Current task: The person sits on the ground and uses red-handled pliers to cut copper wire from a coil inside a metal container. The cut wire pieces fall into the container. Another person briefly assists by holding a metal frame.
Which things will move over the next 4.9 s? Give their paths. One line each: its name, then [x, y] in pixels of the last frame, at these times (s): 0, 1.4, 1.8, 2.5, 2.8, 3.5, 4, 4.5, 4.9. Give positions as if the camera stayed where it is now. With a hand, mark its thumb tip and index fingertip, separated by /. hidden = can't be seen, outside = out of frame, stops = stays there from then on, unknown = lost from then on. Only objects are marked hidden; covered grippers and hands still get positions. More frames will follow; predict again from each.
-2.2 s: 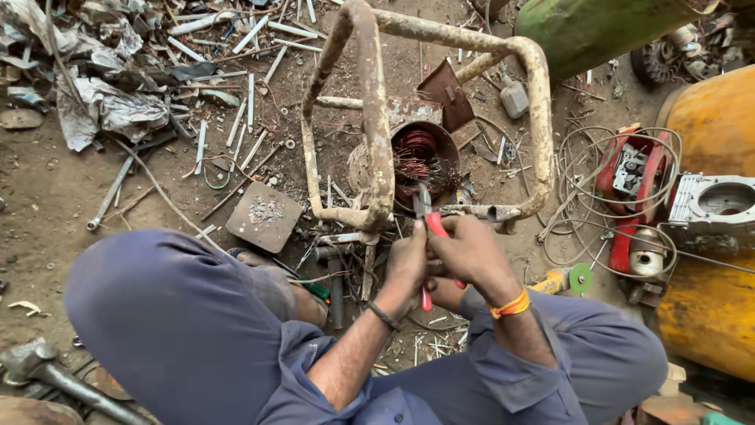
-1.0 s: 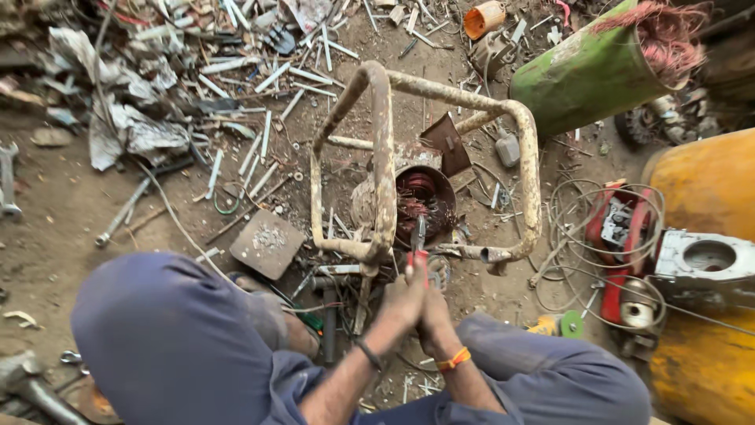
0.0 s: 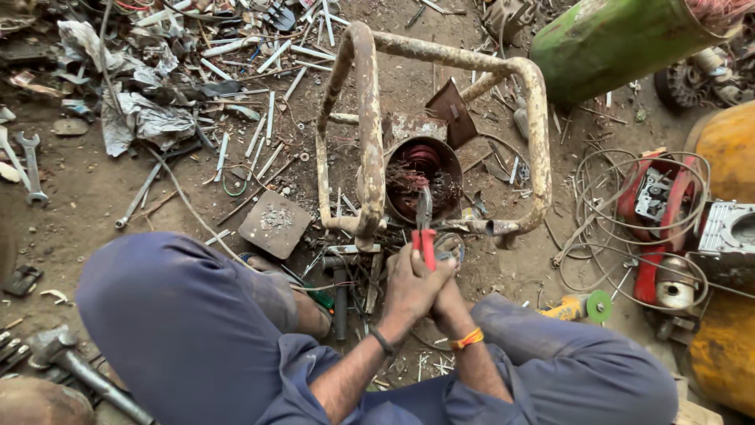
red-handled pliers: [423, 234] [423, 231] [427, 253] [477, 280] [495, 275] [500, 275] [452, 273] [425, 226] [431, 221]
left hand: [452, 267]/[422, 242] [442, 256]/[417, 255] [401, 232]/[401, 219] [373, 174]/[370, 172] [386, 182]/[374, 182] [445, 240]/[408, 199] [412, 249]/[409, 249] [423, 238]/[436, 257] [423, 236]/[445, 252]
right hand: [412, 250]/[404, 243] [405, 242]/[404, 241] [428, 275]/[414, 265] [470, 305]/[455, 299] [487, 296]/[477, 274] [497, 299]/[479, 273] [449, 309]/[444, 282] [432, 251]/[422, 257] [444, 245]/[434, 249]

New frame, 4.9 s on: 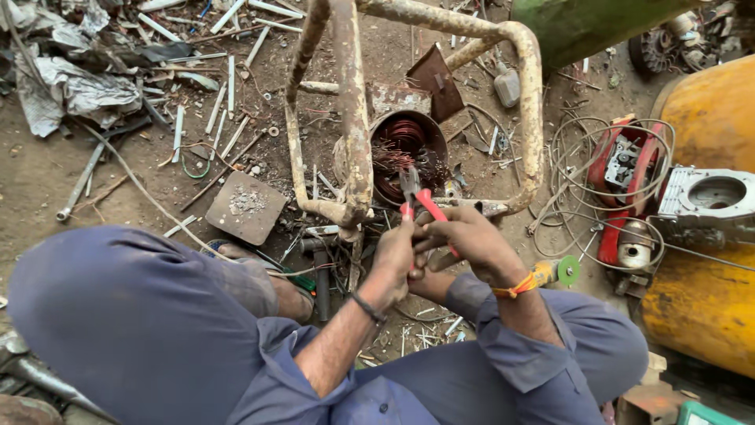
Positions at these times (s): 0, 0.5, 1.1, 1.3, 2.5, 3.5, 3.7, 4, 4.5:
red-handled pliers: [415, 201] [415, 202] [414, 189] [414, 193] [439, 251] [411, 265] [411, 259] [397, 239] [417, 195]
left hand: [407, 215]/[429, 231] [409, 212]/[426, 225] [407, 208]/[420, 214] [400, 205]/[418, 223] [376, 205]/[362, 168] [372, 224]/[371, 166] [373, 215]/[375, 171] [395, 214]/[384, 218] [421, 220]/[401, 228]
right hand: [430, 227]/[419, 230] [418, 224]/[407, 226] [428, 204]/[409, 211] [411, 209]/[401, 217] [437, 277]/[422, 259] [412, 293]/[412, 272] [412, 287]/[410, 272] [397, 266]/[396, 276] [426, 198]/[413, 213]

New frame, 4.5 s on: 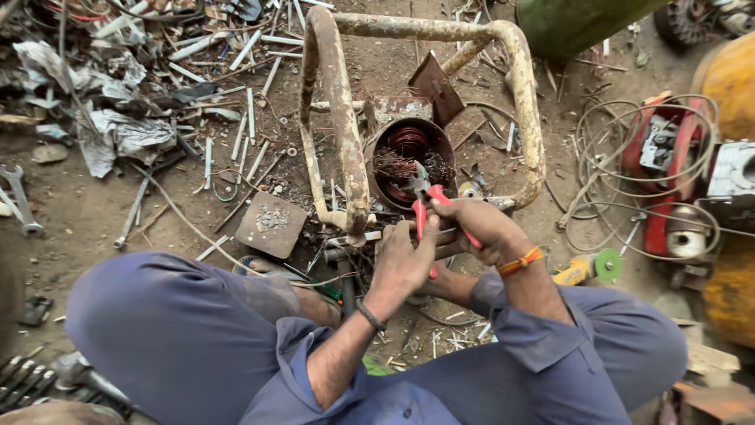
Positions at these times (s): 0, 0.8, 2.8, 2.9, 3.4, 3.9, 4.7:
red-handled pliers: [427, 198] [431, 213] [427, 197] [433, 202] [448, 233] [443, 244] [429, 249]
left hand: [433, 223]/[415, 233] [430, 239]/[442, 234] [447, 177]/[443, 169] [444, 220]/[437, 205] [400, 203]/[400, 184] [427, 191]/[407, 144] [400, 200]/[404, 201]
right hand: [436, 201]/[425, 217] [431, 235]/[444, 249] [401, 185]/[392, 202] [410, 211]/[401, 225] [440, 264]/[421, 262] [442, 273]/[427, 270] [429, 280]/[421, 290]

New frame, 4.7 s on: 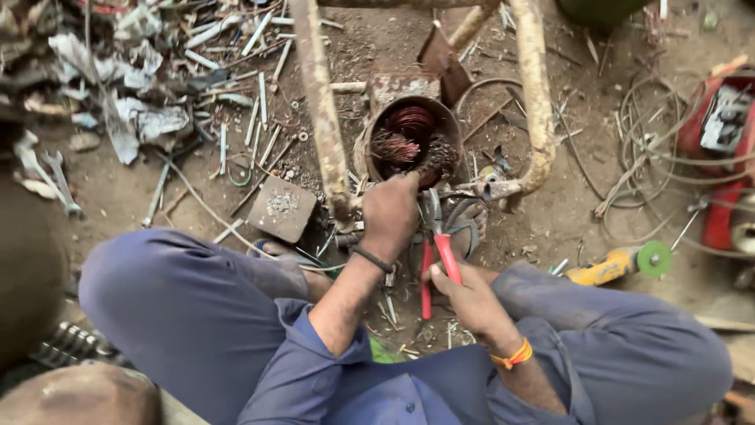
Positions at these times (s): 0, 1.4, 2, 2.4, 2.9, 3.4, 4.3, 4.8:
red-handled pliers: [436, 238] [433, 232] [431, 221] [440, 195] [435, 180] [431, 198] [434, 208] [457, 223]
left hand: [407, 187]/[411, 188] [389, 186]/[401, 159] [404, 196]/[403, 167] [412, 204]/[411, 170] [425, 206]/[417, 168] [430, 214]/[432, 239] [458, 239]/[421, 213] [456, 221]/[446, 220]
right hand: [434, 270]/[427, 280] [428, 265]/[425, 264] [426, 254]/[432, 265] [441, 218]/[433, 224] [437, 202]/[429, 208] [426, 212]/[411, 226] [429, 230]/[420, 217] [447, 253]/[436, 256]

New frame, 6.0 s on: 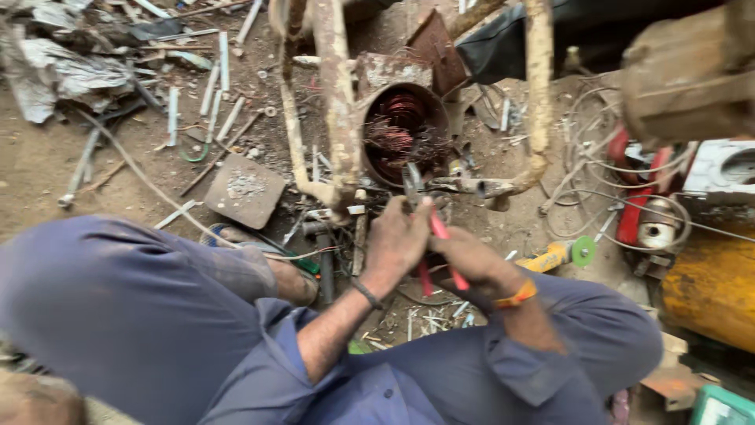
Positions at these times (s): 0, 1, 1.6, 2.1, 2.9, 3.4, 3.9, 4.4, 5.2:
red-handled pliers: [421, 213] [422, 194] [419, 201] [416, 189] [423, 180] [419, 190] [425, 207] [445, 215] [527, 130]
left hand: [427, 202]/[413, 208] [444, 216]/[414, 230] [439, 231]/[411, 220] [445, 215]/[415, 205] [453, 210]/[406, 209] [436, 223]/[404, 217] [429, 210]/[417, 195] [449, 214]/[443, 213] [494, 76]/outside
right hand: [423, 236]/[412, 248] [421, 213]/[413, 225] [400, 216]/[395, 217] [408, 205]/[401, 222] [418, 194]/[404, 200] [410, 208]/[382, 194] [412, 230]/[395, 226] [432, 240]/[423, 222] [512, 160]/[487, 147]

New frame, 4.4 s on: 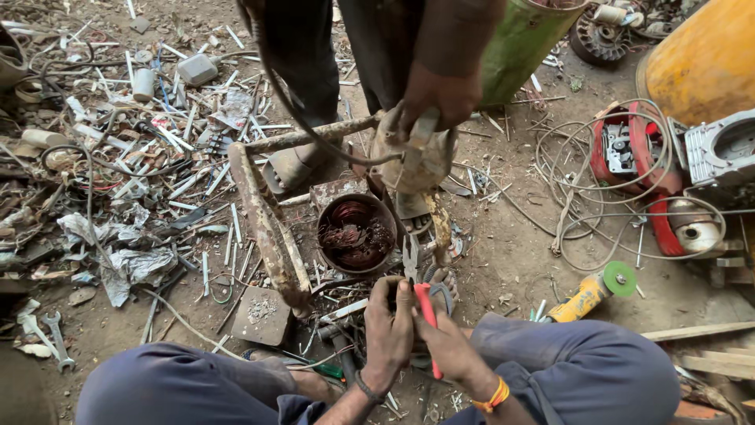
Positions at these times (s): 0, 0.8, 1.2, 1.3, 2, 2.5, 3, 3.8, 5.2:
red-handled pliers: [415, 287] [422, 202] [405, 211] [408, 214] [424, 216] [420, 218] [429, 195] [409, 188] [387, 188]
left hand: [404, 284]/[405, 285] [367, 180]/[384, 116] [391, 145]/[398, 114] [393, 151]/[394, 136] [376, 155]/[378, 150] [380, 162]/[378, 154] [392, 172]/[382, 156] [404, 230]/[355, 198] [414, 208]/[381, 216]
right hand: [417, 313]/[410, 299] [415, 227]/[406, 223] [408, 240]/[391, 230] [406, 238]/[387, 231] [424, 243]/[411, 225] [419, 244]/[401, 224] [421, 217]/[412, 214] [401, 205]/[395, 199] [361, 198]/[351, 197]

